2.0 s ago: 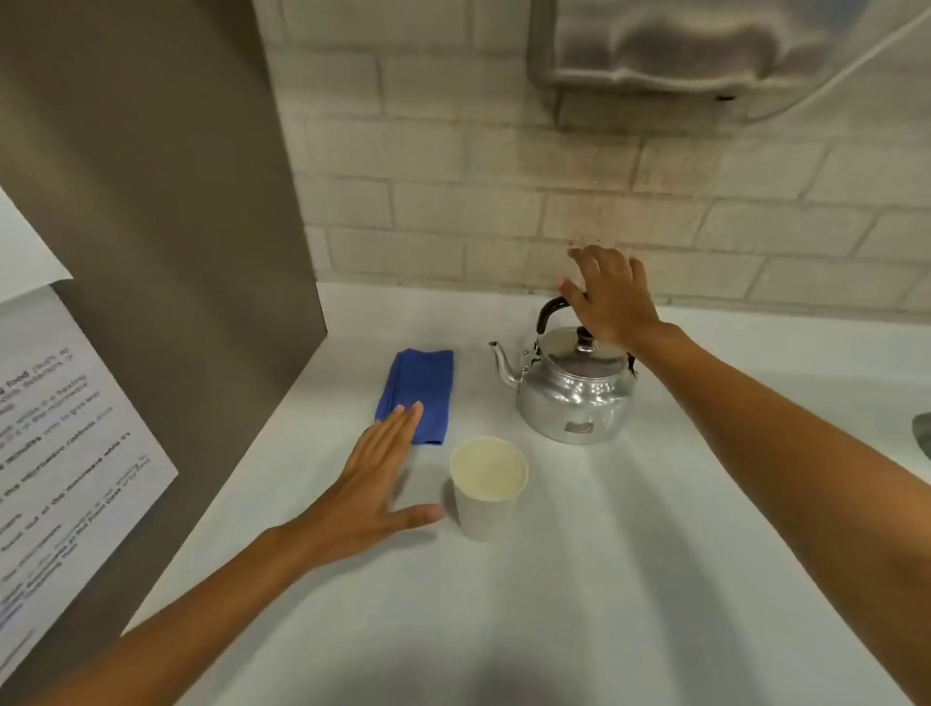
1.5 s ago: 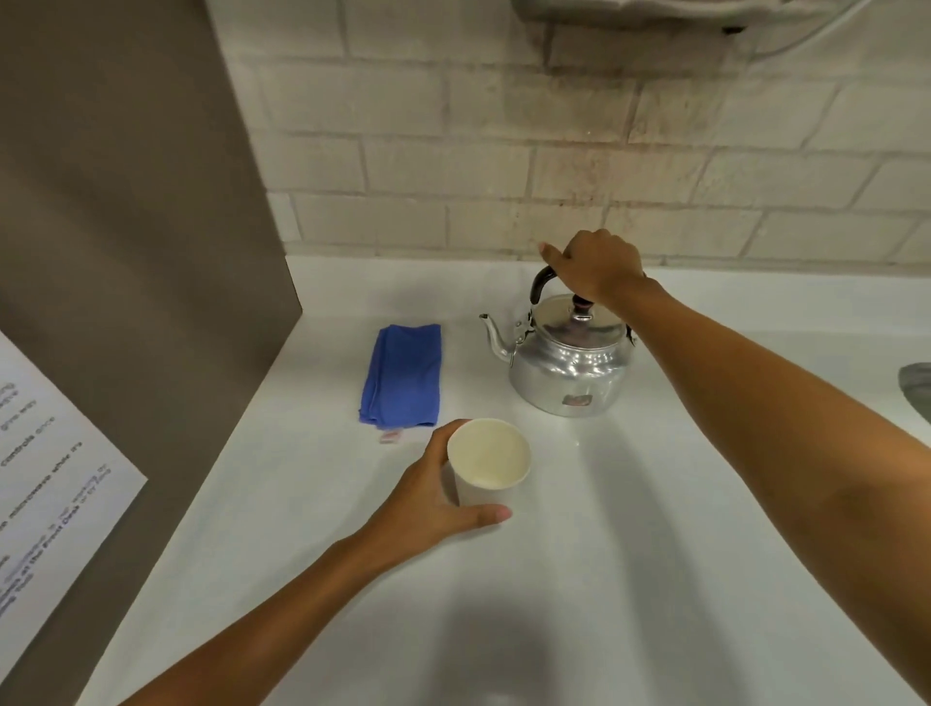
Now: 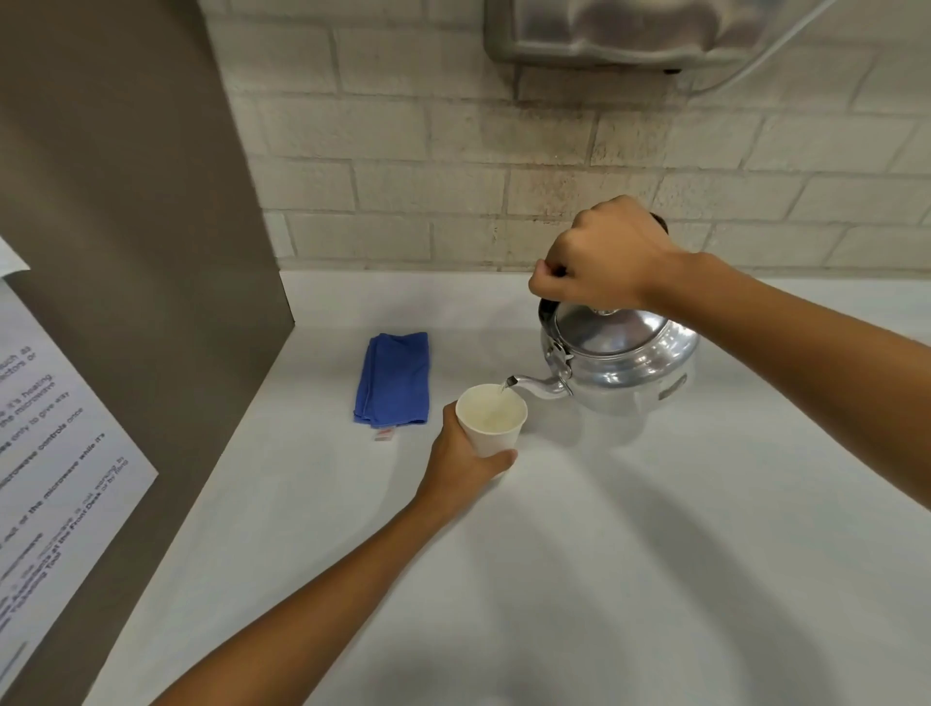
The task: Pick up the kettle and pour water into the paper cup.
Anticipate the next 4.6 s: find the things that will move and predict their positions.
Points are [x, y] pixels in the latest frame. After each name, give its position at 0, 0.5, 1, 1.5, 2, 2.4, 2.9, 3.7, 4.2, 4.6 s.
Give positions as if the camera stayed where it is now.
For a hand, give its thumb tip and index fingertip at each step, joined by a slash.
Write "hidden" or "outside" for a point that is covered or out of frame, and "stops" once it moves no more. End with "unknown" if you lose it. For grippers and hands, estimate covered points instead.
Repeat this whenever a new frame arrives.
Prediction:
silver metal kettle: [618, 344] [617, 337] [618, 330] [620, 324] [625, 322] [630, 319] [635, 316] [640, 310] [635, 312] [630, 329]
right hand: [549, 258]/[599, 265] [546, 264]/[589, 270] [543, 264]/[587, 268] [534, 262]/[581, 261] [534, 258]/[582, 255] [537, 254]/[582, 253] [539, 250]/[586, 247] [541, 243]/[588, 241] [538, 245]/[582, 240] [544, 255]/[588, 255]

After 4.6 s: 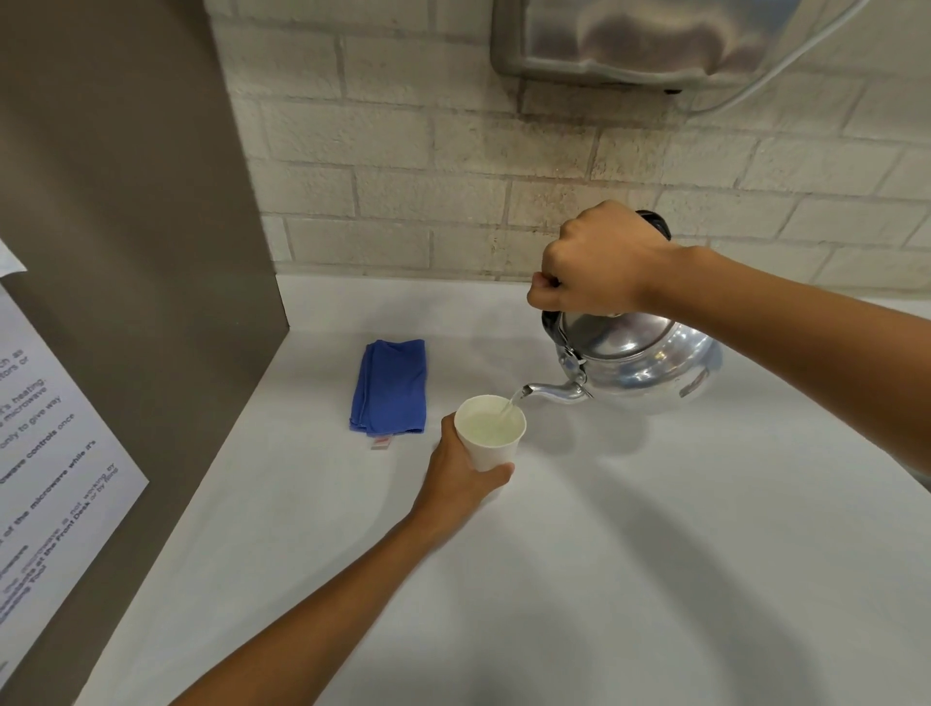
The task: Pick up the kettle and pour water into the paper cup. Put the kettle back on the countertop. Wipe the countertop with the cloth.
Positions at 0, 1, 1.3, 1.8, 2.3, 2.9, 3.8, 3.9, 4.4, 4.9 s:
silver metal kettle: [634, 344] [556, 362] [543, 356] stops
blue folded cloth: [390, 387] [390, 387] [390, 387] [390, 387] [390, 387] [395, 386] [411, 446] [406, 440] [371, 477] [355, 553]
left hand: [517, 464]/[473, 412] [515, 466]/[473, 413] [516, 466]/[474, 412] [515, 465]/[475, 411] [482, 483]/[442, 404] [408, 370]/[395, 347] [422, 455]/[436, 421] [410, 443]/[424, 407] [387, 479]/[386, 438] [372, 558]/[372, 502]
right hand: [548, 268]/[594, 270] [545, 254]/[572, 275] [533, 260]/[556, 277] [523, 261]/[546, 281] [539, 293]/[545, 274] [542, 465]/[562, 430] stops

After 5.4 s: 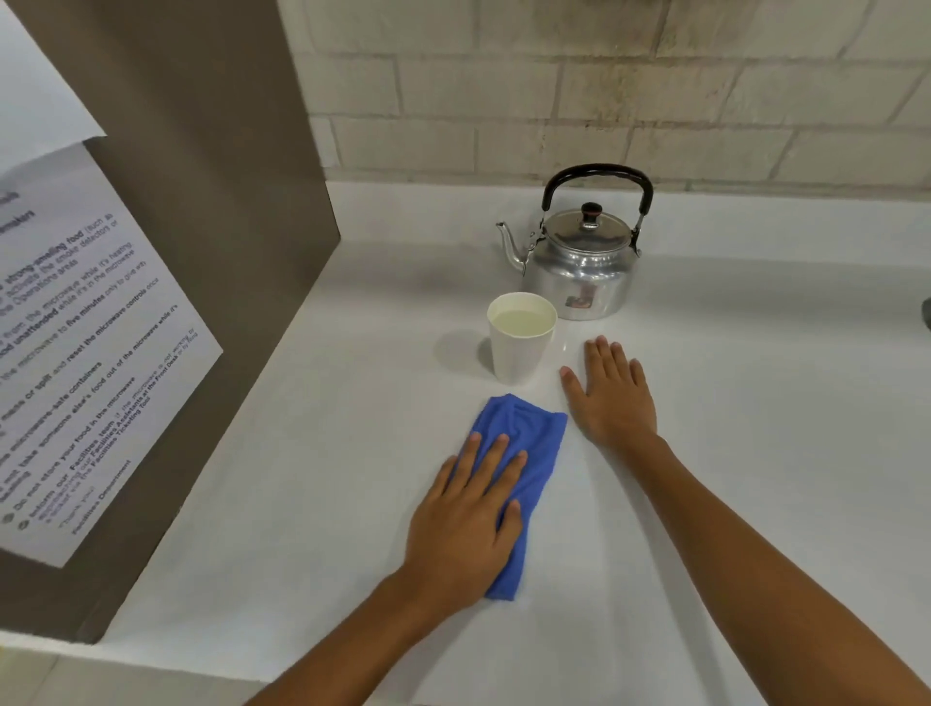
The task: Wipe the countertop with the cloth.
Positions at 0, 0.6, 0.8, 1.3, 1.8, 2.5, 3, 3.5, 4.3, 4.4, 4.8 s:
blue folded cloth: [503, 491] [577, 490] [564, 495] [635, 433] [601, 388] [663, 403] [536, 500] [424, 435] [389, 346] [408, 335] [424, 311]
left hand: [510, 509]/[512, 470] [608, 498]/[594, 458] [482, 436]/[465, 388] [455, 409]/[432, 369] [456, 408]/[432, 367] [456, 408]/[431, 367] [438, 400]/[419, 366] [361, 382]/[351, 351] [415, 330]/[393, 303] [434, 319]/[413, 292] [448, 301]/[442, 274]
right hand: [569, 372]/[596, 339] [622, 360]/[628, 337] [567, 415]/[597, 380] [614, 407]/[635, 367] [582, 370]/[583, 331] [644, 387]/[650, 348] [507, 463]/[512, 443] [400, 409]/[416, 366] [558, 392]/[580, 356] stops

